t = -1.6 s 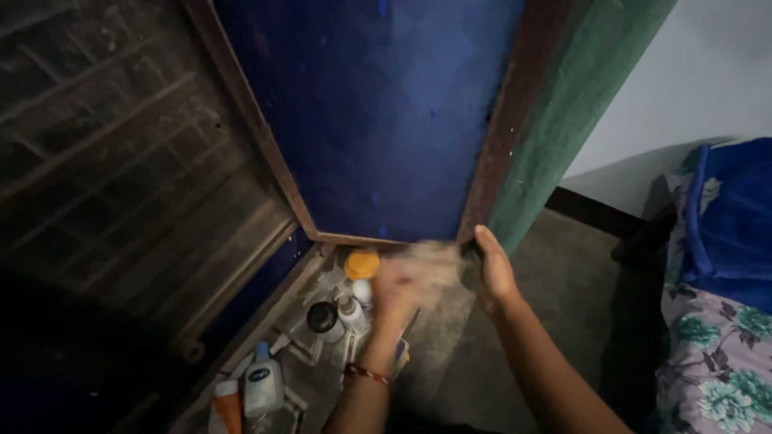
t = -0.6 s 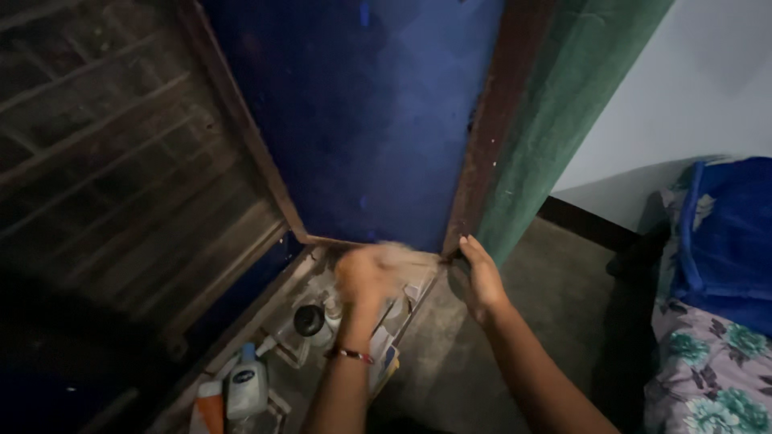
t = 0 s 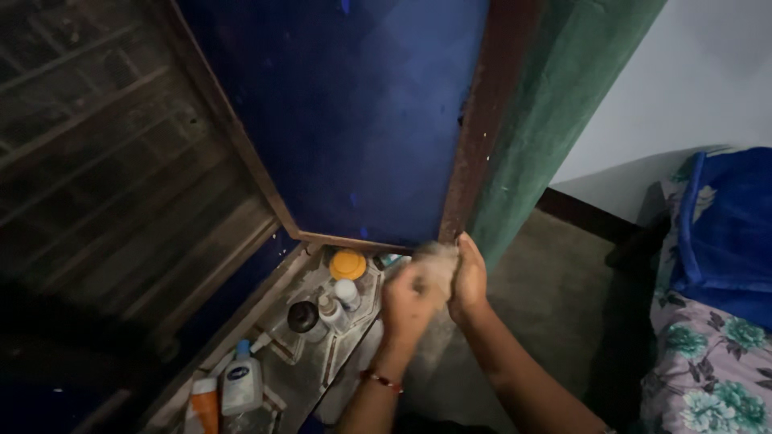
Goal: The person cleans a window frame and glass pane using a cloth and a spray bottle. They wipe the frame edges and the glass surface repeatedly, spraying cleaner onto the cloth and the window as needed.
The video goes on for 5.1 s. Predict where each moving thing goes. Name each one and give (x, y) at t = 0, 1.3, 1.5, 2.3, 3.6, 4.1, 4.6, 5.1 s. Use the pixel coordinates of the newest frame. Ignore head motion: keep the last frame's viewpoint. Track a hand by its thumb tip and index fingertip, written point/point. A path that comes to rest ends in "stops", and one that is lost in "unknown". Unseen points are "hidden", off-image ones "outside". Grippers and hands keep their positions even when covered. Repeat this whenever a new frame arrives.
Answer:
beige cleaning cloth: (437, 268) (384, 241) (427, 254) (336, 237) (188, 177) (319, 226) outside (307, 20)
left hand: (433, 279)/(423, 264) (386, 260)/(376, 250) (416, 277)/(421, 257) (337, 264)/(321, 260) (211, 212)/(178, 167) (301, 247)/(306, 223) (99, 55)/(63, 14) (98, 52)/(101, 25)
right hand: (464, 238)/(444, 229) (458, 238)/(437, 232) (456, 238)/(435, 235) (454, 240)/(434, 238) (443, 263)/(432, 271) (326, 255)/(341, 222) (396, 15)/outside (347, 38)/outside

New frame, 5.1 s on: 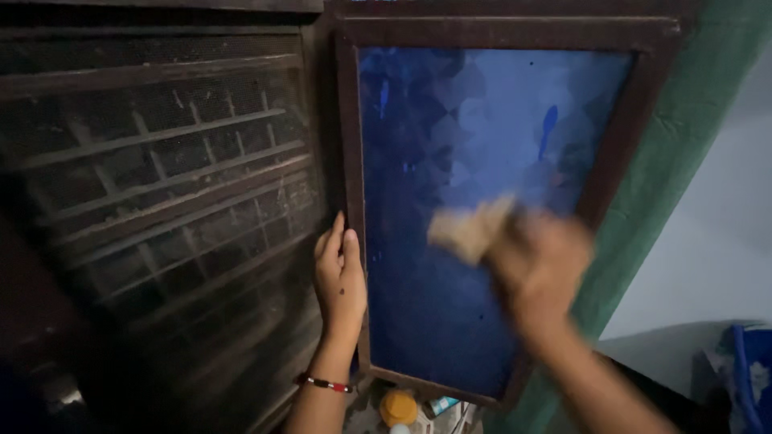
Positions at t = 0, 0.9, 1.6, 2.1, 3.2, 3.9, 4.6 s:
beige cleaning cloth: (476, 229) (417, 116) (446, 99) (375, 100) (516, 127) (513, 208) (415, 225)
left hand: (349, 232)/(341, 213) (325, 235)/(336, 221) (345, 91)/(333, 39) (316, 52)/(347, 19) (324, 57)/(351, 21) (379, 248)/(344, 215) (331, 284)/(341, 262)
right hand: (500, 241)/(515, 221) (428, 162)/(431, 120) (463, 133)/(462, 87) (414, 134)/(402, 93) (548, 184)/(544, 136) (534, 262)/(522, 227) (437, 267)/(425, 239)

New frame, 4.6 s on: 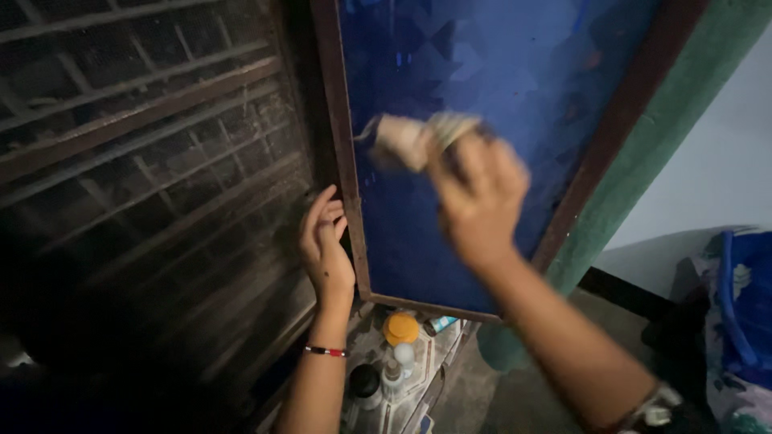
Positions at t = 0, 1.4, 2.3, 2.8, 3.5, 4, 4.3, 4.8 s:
beige cleaning cloth: (420, 141) (618, 233) (480, 270) (437, 340) (472, 41) (482, 36) (408, 400) outside
brown-framed blue glass window shutter: (464, 151) (708, 57) (470, 154) (352, 202) (348, 206) (331, 205) (332, 219) (439, 239)
left hand: (325, 214)/(334, 189) (686, 167)/(628, 84) (475, 269)/(392, 165) (338, 320)/(283, 242) (325, 315)/(273, 235) (321, 311)/(250, 229) (314, 313)/(245, 233) (333, 252)/(154, 158)
right hand: (445, 189)/(432, 157) (642, 251)/(629, 206) (504, 268)/(491, 254) (449, 337)/(423, 308) (513, 119)/(493, 119) (540, 111)/(512, 105) (418, 226)/(390, 222) outside

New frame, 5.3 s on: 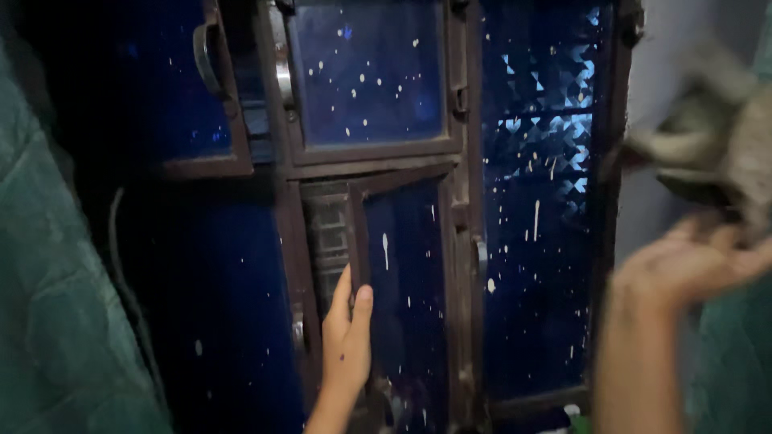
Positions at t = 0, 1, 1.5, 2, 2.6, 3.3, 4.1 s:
beige cleaning cloth: (712, 139) outside (404, 301) (433, 376) (364, 238) (374, 273) (396, 349)
brown-framed blue glass window shutter: (404, 307) (490, 330) (452, 324) (473, 316) (482, 334) (493, 345) (498, 328)
left hand: (366, 288)/(349, 263) (568, 422)/(546, 321) (389, 299)/(384, 265) (441, 315)/(463, 320) (337, 258)/(326, 228) (402, 315)/(408, 300) (380, 370)/(376, 352)
right hand: (746, 219)/outside outside (512, 325)/(537, 299) (541, 332)/(618, 316) (569, 324)/(636, 300) (481, 364)/(474, 321) (483, 370)/(472, 325)

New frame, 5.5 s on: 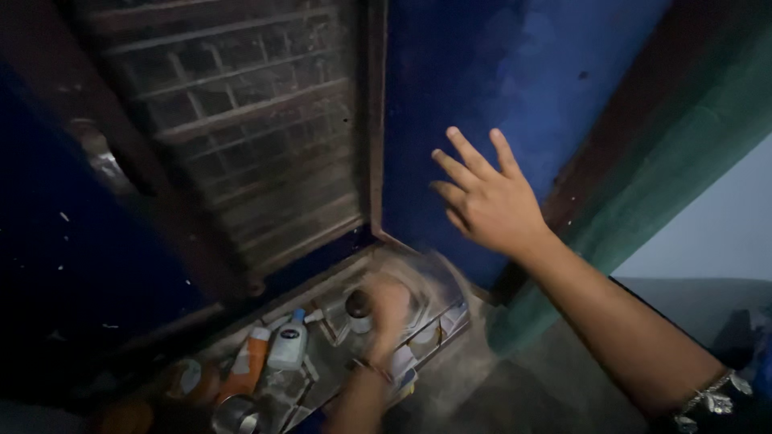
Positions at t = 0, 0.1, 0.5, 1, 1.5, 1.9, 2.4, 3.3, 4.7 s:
beige cleaning cloth: (416, 289) (311, 223) (403, 252) (513, 230) (717, 134) outside outside (353, 255) (341, 289)
brown-framed blue glass window shutter: (501, 121) (493, 120) (487, 123) stops
white spray bottle with gold nozzle: (386, 313) (386, 313) (386, 313) (386, 313) (386, 313) (386, 313) (386, 313) (386, 313) (422, 310)
left hand: (364, 255)/(362, 244) (330, 255)/(323, 243) (369, 235)/(371, 228) (488, 228)/(507, 222) (513, 97)/(523, 99) (515, 107)/(521, 112) (556, 57)/(564, 58) (356, 218)/(346, 200) (318, 238)/(335, 238)
right hand: (450, 212)/(438, 185) (448, 213)/(437, 188) (454, 231)/(442, 210) (498, 247)/(510, 176) (733, 183)/(743, 165) outside outside (427, 296)/(439, 288) (428, 269)/(424, 224)

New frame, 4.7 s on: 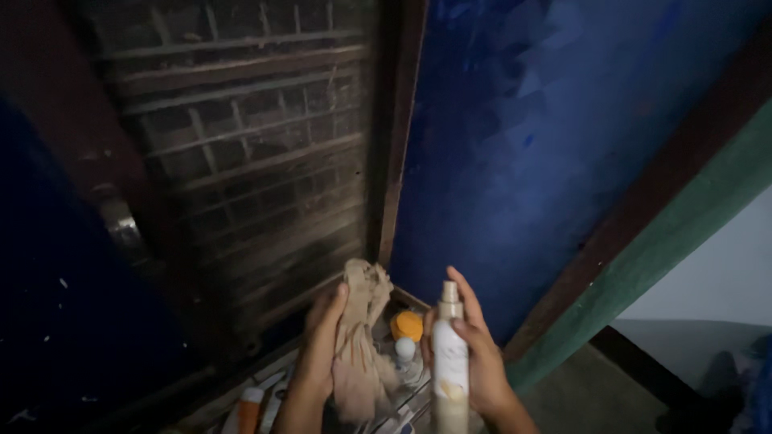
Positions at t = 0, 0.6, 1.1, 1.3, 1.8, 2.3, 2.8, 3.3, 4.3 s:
beige cleaning cloth: (362, 338) (289, 325) (243, 298) (242, 299) (272, 333) (278, 333) (302, 326) (327, 322) (433, 238)
white spray bottle with gold nozzle: (450, 365) (337, 382) (329, 379) (335, 374) (335, 374) (335, 374) (335, 374) hidden hidden
translucent spray bottle with white nozzle: hidden hidden hidden hidden hidden hidden (371, 259) (439, 291) (701, 219)
left hand: (341, 284)/(355, 283) (275, 287)/(263, 274) (241, 298)/(210, 257) (243, 294)/(210, 258) (267, 335)/(241, 301) (276, 337)/(259, 305) (300, 323)/(283, 295) (323, 304)/(300, 272) (433, 236)/(391, 164)
right hand: (457, 322)/(450, 273) (334, 393)/(336, 366) (326, 390)/(324, 362) (342, 374)/(331, 353) (326, 331)/(334, 319) (321, 339)/(313, 325) (379, 271)/(371, 234) (445, 293)/(462, 190) (640, 218)/outside

